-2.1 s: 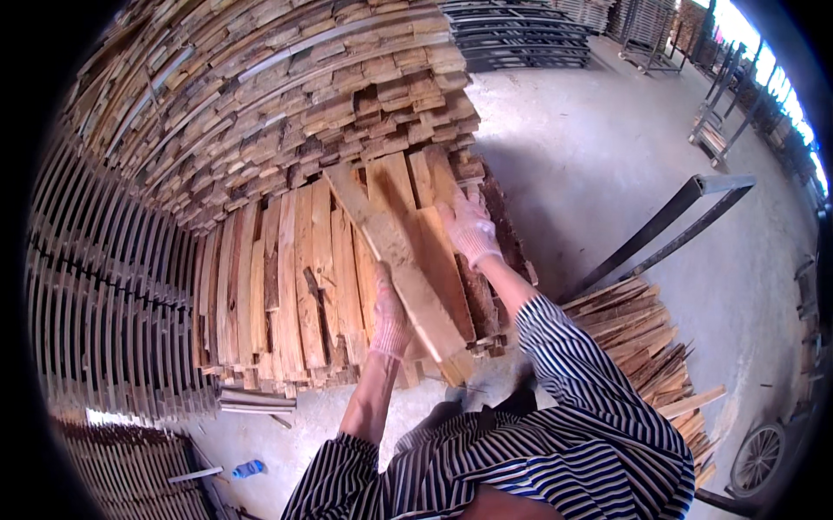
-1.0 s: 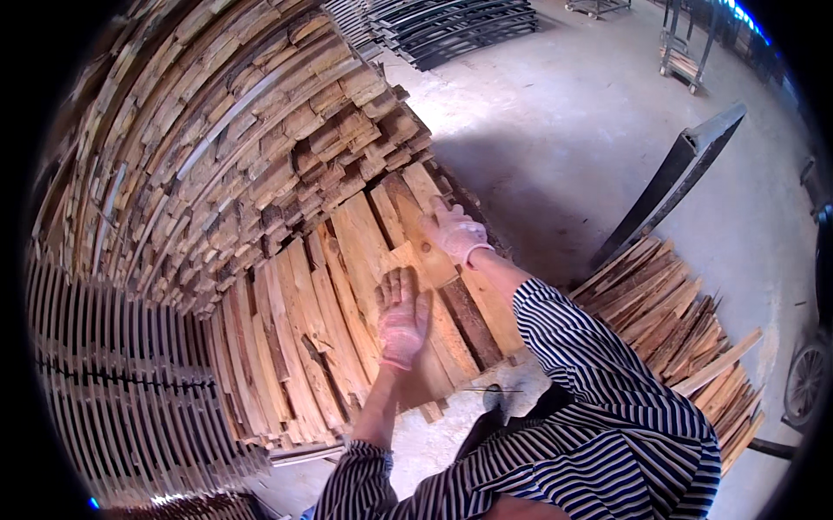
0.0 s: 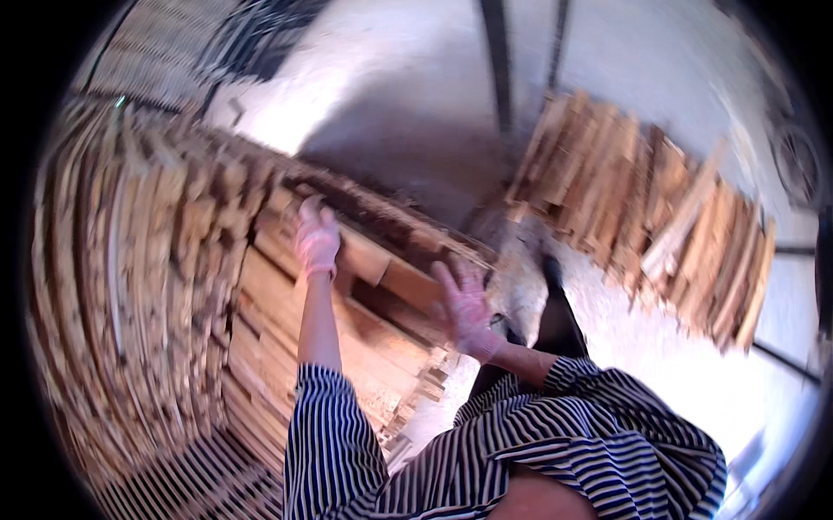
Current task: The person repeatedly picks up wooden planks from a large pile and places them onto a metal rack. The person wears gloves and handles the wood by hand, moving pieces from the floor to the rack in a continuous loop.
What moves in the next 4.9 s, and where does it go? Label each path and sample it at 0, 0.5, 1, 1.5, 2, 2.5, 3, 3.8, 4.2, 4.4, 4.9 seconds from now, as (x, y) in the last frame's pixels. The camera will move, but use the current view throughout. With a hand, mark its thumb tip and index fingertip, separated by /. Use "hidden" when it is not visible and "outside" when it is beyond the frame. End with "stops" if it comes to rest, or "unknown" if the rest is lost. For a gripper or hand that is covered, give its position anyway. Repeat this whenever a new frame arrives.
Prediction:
wide light-brown plank: (380, 266) (367, 277) stops
bunch of narrow wooden planks: hidden (561, 157) (561, 157) (562, 161) (590, 163) (593, 196) (620, 136) (220, 319) (346, 298) (355, 326) (352, 326)
left hand: (328, 210)/(313, 201) (417, 177)/(380, 160) (564, 183)/(536, 160) (559, 177)/(544, 177) (591, 183)/(594, 191) (587, 201)/(591, 217) (654, 226)/(635, 191) (220, 371)/(200, 336) (263, 301)/(282, 278) (289, 312)/(311, 289) (293, 316)/(308, 293)
right hand: (432, 304)/(438, 266) (463, 287)/(475, 247) (548, 256)/(545, 252) (549, 229)/(553, 232) (603, 202)/(607, 203) (605, 196)/(612, 192) (650, 251)/(662, 196) (313, 394)/(262, 312) (353, 332)/(322, 257) (369, 239)/(358, 197) (362, 236)/(349, 207)

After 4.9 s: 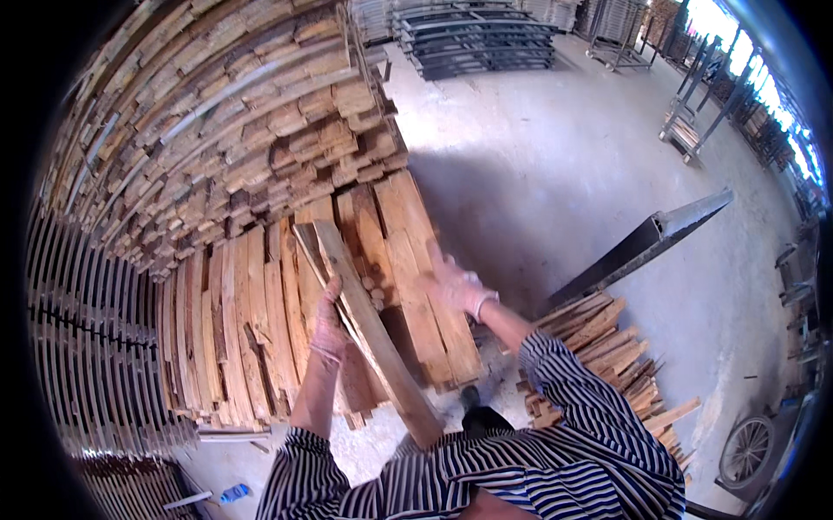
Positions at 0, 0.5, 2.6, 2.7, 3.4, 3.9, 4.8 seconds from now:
bunch of narrow wooden planks: (364, 325) (371, 317) (545, 432) (547, 426) (583, 362) (567, 368) (596, 401)
long pale plank: (666, 419) (666, 419) (666, 419) (666, 419) (642, 428) (643, 430) (634, 411)
left hand: (337, 278)/(360, 274) (344, 261)/(370, 261) (500, 458)/(501, 442) (504, 454)/(503, 437) (566, 387)/(557, 362) (541, 374)/(534, 369) (570, 435)/(559, 428)
right hand: (430, 275)/(437, 247) (434, 228)/(457, 208) (565, 432)/(568, 439) (573, 434)/(578, 444) (575, 443)/(596, 456) (569, 448)/(591, 461) (584, 452)/(588, 443)

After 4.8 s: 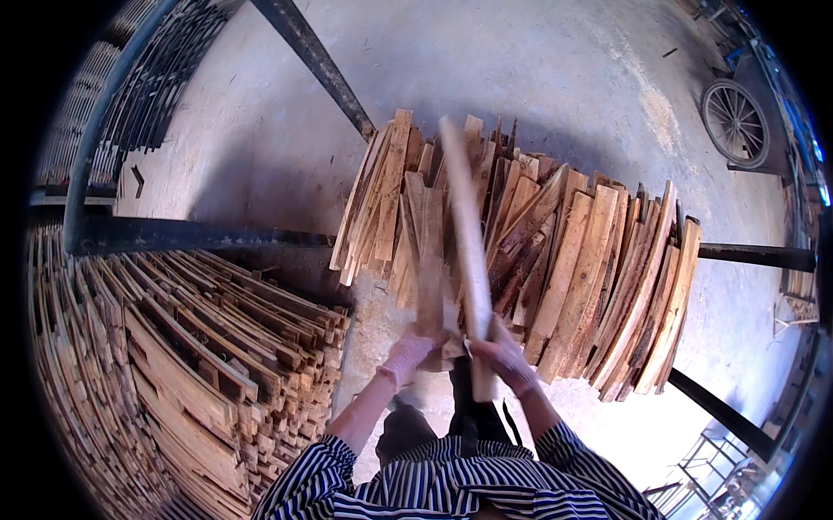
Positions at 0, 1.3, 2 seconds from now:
bunch of narrow wooden planks: (431, 270) (464, 284) (363, 322)
long pale plank: (470, 253) (512, 276) (366, 358)
left hand: (445, 329)/(438, 323) (482, 318)/(487, 317) (367, 373)/(405, 348)
right hand: (470, 342)/(481, 315) (497, 365)/(515, 343) (483, 472)/(504, 417)

